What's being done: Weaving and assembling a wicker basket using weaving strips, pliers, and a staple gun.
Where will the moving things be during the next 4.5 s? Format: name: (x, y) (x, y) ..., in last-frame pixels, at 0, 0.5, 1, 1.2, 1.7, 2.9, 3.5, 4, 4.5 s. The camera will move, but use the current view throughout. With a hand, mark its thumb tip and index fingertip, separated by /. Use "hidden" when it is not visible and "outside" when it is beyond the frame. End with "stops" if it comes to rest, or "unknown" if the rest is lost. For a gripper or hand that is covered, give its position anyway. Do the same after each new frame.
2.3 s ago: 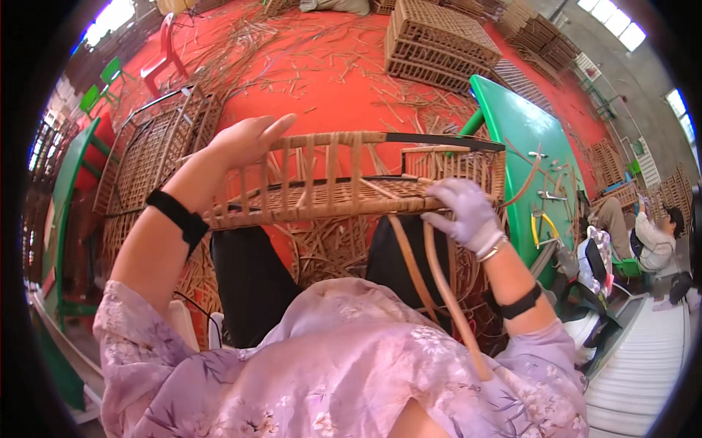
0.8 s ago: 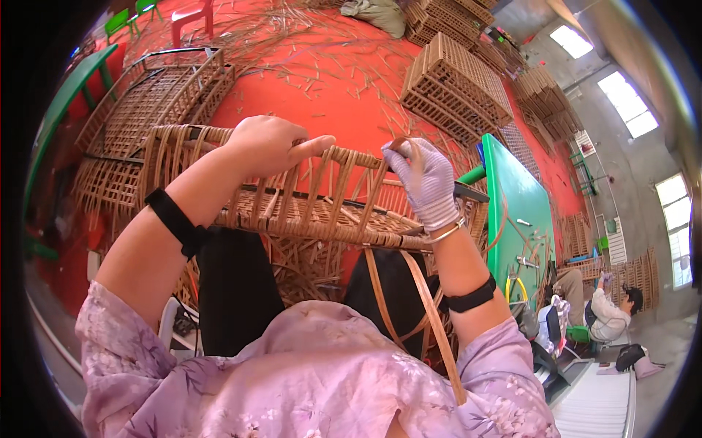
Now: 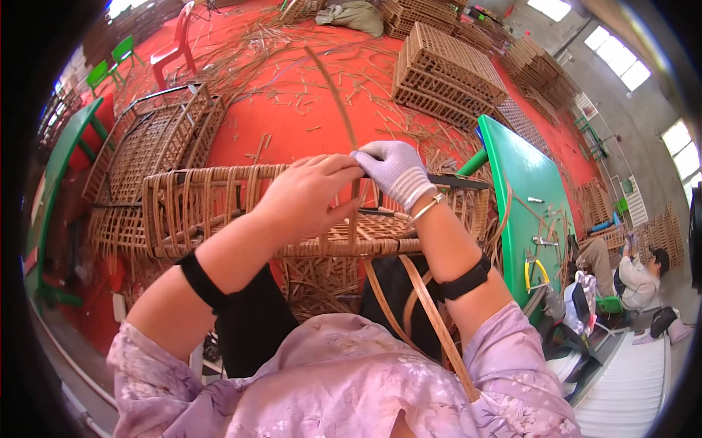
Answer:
wicker basket with black frame: (316, 211) (319, 215) (325, 216) (321, 214) (326, 214) (319, 215) (316, 216) (327, 216) (335, 216)
brown weaving strip: (353, 153) (355, 196) (351, 199) (354, 191) (352, 182) (350, 191) (355, 182) (349, 190) (346, 192)
left hand: (358, 200)/(358, 172) (356, 178)/(354, 166) (355, 165)/(344, 169) (354, 161)/(336, 169) (354, 161)/(340, 168) (360, 169)/(355, 171) (362, 172)/(356, 174) (361, 177)/(354, 171) (354, 180)/(356, 166)
right hand: (355, 149)/(357, 156) (369, 189)/(370, 183) (353, 188)/(344, 186) (362, 203)/(367, 210) (357, 146)/(375, 148) (361, 190)/(355, 193) (371, 163)/(387, 162) (360, 154)/(376, 160) (350, 158)/(368, 163)

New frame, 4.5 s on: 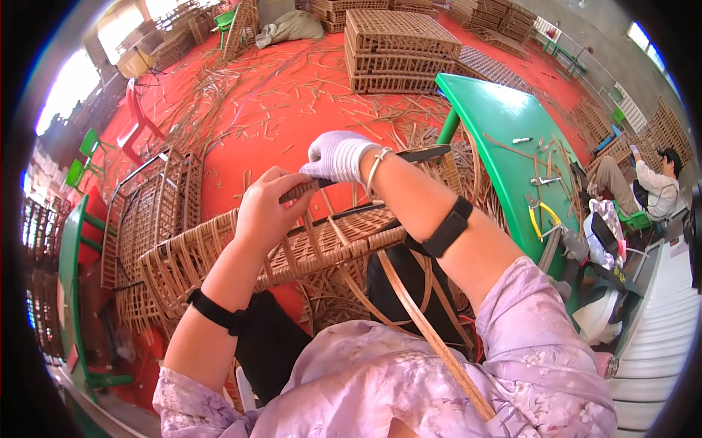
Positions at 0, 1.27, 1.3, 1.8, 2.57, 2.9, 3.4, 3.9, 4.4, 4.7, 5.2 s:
wicker basket with black frame: (302, 235) (307, 233) (307, 233) (300, 236) (308, 230) (305, 234) (304, 233) (307, 233) (308, 232) (350, 227) (323, 231)
left hand: (308, 196)/(305, 181) (314, 193)/(309, 180) (314, 193)/(309, 180) (314, 189)/(311, 180) (312, 198)/(313, 180) (312, 205)/(310, 181) (315, 203)/(314, 181) (323, 186)/(313, 184) (328, 169)/(315, 191) (315, 163)/(303, 188) (333, 166)/(319, 190)
right hand: (302, 175)/(324, 172) (301, 177)/(313, 172) (302, 178)/(313, 172) (327, 215)/(330, 203) (319, 193)/(319, 208) (322, 196)/(323, 210) (322, 196)/(321, 206) (328, 190)/(325, 203) (441, 226)/(435, 230) (569, 236)/(565, 249) (576, 257)/(568, 262)

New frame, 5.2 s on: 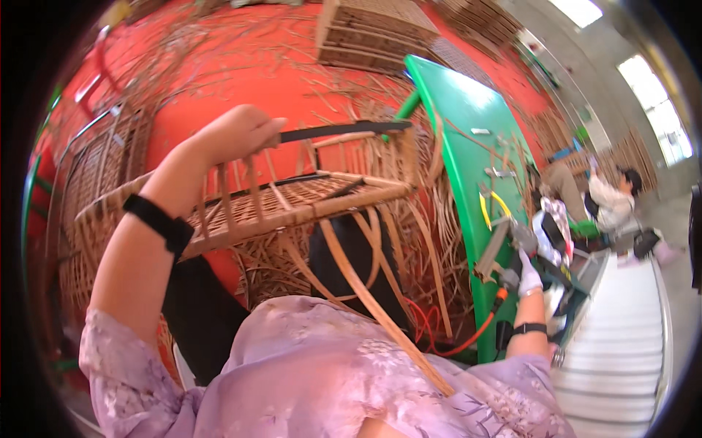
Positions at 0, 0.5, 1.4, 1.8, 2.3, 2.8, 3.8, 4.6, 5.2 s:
wicker basket with black frame: (263, 192) (234, 198) (228, 199) (226, 201) (229, 200) (225, 199) (283, 187) (246, 192) (235, 197)
gray pneumatic staple gun: (508, 247) (510, 250) (191, 174) (145, 178) (126, 193) (157, 182) (512, 240) (489, 245) (489, 245)
yellow-handled pliers: (493, 205) (493, 205) (493, 205) (493, 205) (493, 205) (493, 205) (493, 205) (488, 198) (365, 143)
left hand: (284, 122)/(264, 147) (283, 119)/(265, 147) (291, 122)/(272, 147) (294, 120)/(271, 144) (293, 121)/(275, 144) (285, 120)/(268, 149) (248, 93)/(253, 125) (263, 98)/(265, 127) (263, 99)/(270, 122)
right hand: (522, 249)/(513, 253) (529, 246)/(519, 250) (374, 197)/(381, 179) (352, 182)/(357, 162) (349, 182)/(358, 163) (414, 187)/(418, 178) (520, 245)/(532, 262) (487, 210)/(498, 212) (384, 156)/(392, 123)

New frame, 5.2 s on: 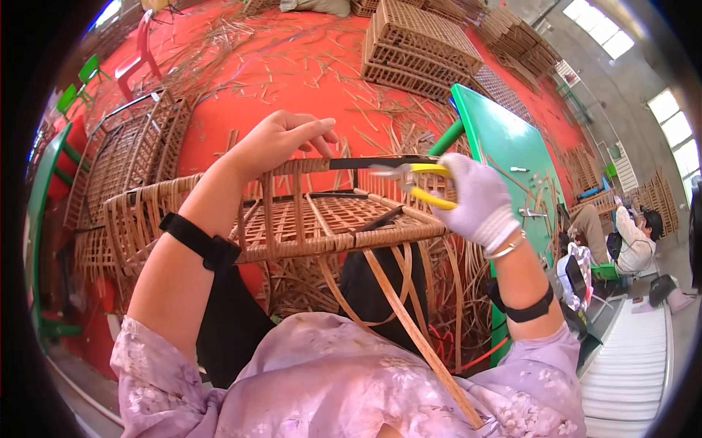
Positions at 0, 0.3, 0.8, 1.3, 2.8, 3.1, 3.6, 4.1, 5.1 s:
yellow-handled pliers: (420, 181) (381, 171) (371, 167) (421, 165) (517, 239) stops
brown weaving strip: (340, 298) (340, 298) (340, 298) (340, 298) (351, 300) (380, 300) (359, 136) (362, 149) (402, 320)
left hand: (326, 121)/(329, 143) (331, 120)/(338, 140) (331, 121)/(337, 139) (327, 114)/(315, 155) (338, 119)/(314, 154) (343, 122)/(319, 156) stops
right hand: (435, 195)/(447, 164) (402, 190)/(415, 157) (391, 183)/(400, 150) (425, 175)/(446, 149) (343, 274)/(334, 262) (356, 267)/(356, 256) (346, 178)/(355, 171) (329, 221)/(324, 212) (353, 268)/(347, 257)

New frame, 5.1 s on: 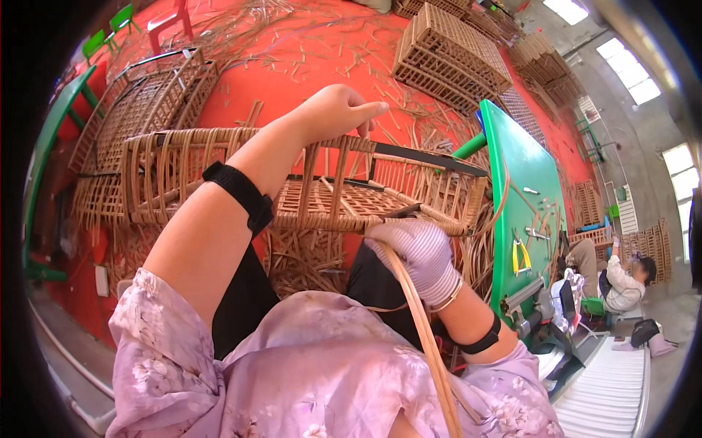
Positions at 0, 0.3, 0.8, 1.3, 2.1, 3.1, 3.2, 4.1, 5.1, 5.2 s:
brown weaving strip: (417, 307) (391, 110) (371, 113) (367, 143) (366, 174) (372, 165) (372, 161) (366, 170) stops
left hand: (388, 109)/(360, 134) (377, 103)/(357, 133) (368, 92)/(355, 121) (368, 127)/(354, 127) (365, 140)/(356, 139) (369, 133)/(358, 139) (369, 133)/(358, 139) (375, 147)/(367, 142) (374, 149)/(362, 148) (375, 150)/(363, 148)
right hand: (377, 250)/(373, 237) (378, 142)/(383, 145) (368, 125)/(376, 134) (369, 120)/(374, 136) (391, 171)/(391, 163) (388, 154)/(400, 163) (383, 137)/(400, 145) (388, 131)/(390, 129) (380, 185)/(386, 190) (397, 173)/(397, 171)

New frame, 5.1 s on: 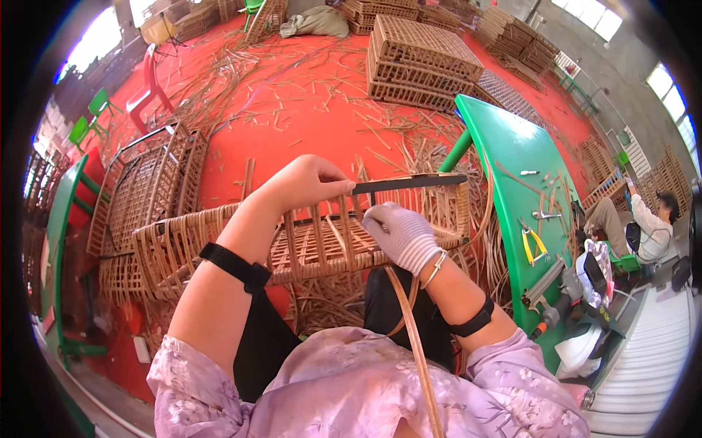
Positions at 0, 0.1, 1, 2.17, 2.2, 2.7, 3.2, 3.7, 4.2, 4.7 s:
brown weaving strip: (347, 214) (345, 216) (368, 201) (364, 199) (365, 200) (361, 170) (342, 169) (339, 220) (344, 219) (344, 212)
left hand: (349, 188)/(339, 189) (349, 189)/(340, 189) (337, 216)/(326, 204) (342, 191)/(323, 190) (342, 188)/(322, 186) (342, 190)/(333, 187) (342, 193)/(338, 176) (345, 195)/(337, 185) (349, 187)/(347, 191) (350, 184)/(345, 195)
right hand: (366, 219)/(374, 221) (374, 205)/(376, 202) (364, 209)/(348, 214) (361, 218)/(351, 231) (361, 218)/(351, 231) (363, 163)/(364, 172) (336, 156)/(348, 161) (357, 159)/(358, 159) (372, 212)/(360, 199) (369, 206)/(362, 192)

